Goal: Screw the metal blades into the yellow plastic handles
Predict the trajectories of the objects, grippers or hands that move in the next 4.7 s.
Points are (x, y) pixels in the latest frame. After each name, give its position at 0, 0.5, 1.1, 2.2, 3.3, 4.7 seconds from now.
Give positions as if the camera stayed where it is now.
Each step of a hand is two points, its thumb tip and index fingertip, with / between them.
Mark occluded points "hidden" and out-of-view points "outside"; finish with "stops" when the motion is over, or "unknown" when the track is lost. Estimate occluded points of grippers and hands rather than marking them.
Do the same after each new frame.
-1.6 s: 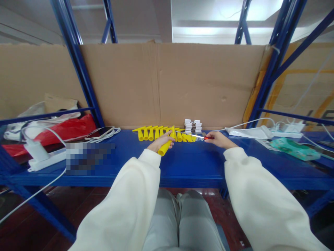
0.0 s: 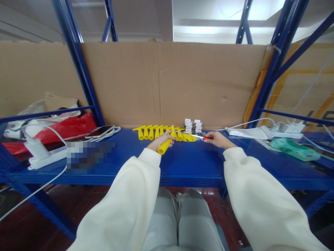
right hand: (202, 141)/(204, 140) (202, 140)/(205, 140) (203, 143)/(206, 143) (204, 146)/(205, 143) (205, 149)/(206, 146) (173, 138)/(174, 139)

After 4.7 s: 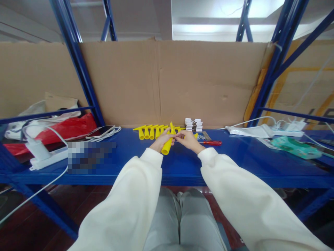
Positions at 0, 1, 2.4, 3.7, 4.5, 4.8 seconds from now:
right hand: (174, 137)/(175, 139) (180, 135)/(182, 135) (174, 130)/(180, 131) (205, 145)/(206, 145) (205, 140)/(206, 141) (205, 140)/(206, 141)

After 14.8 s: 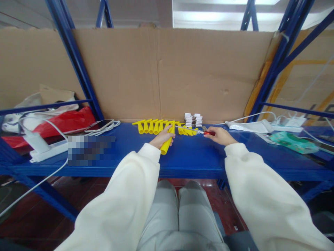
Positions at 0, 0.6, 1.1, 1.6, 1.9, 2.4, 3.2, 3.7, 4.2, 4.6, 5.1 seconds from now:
yellow plastic T-shaped handle: (168, 142) (168, 141) (167, 142) (167, 142) (167, 142) (167, 141) (167, 142) (167, 142) (168, 137) (171, 135) (173, 137)

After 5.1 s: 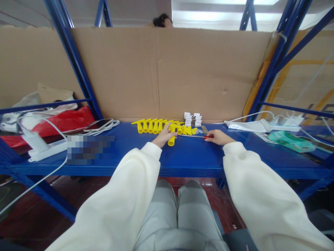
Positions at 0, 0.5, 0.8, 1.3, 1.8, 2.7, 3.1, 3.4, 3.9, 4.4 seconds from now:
left hand: (179, 133)/(171, 122) (177, 134)/(171, 124) (175, 132)/(170, 125) (168, 128)/(172, 128) (168, 128)/(172, 129) (173, 130)/(177, 132) (173, 130)/(177, 132) (173, 130)/(177, 132) (172, 130)/(174, 133) (170, 130)/(174, 132)
right hand: (204, 139)/(206, 140) (203, 138)/(204, 138) (202, 137)/(203, 137) (204, 128)/(203, 128) (196, 119)/(200, 115) (191, 114)/(198, 113) (192, 114)/(199, 113) (193, 115)/(199, 113) (195, 116)/(196, 114) (202, 118)/(200, 116)

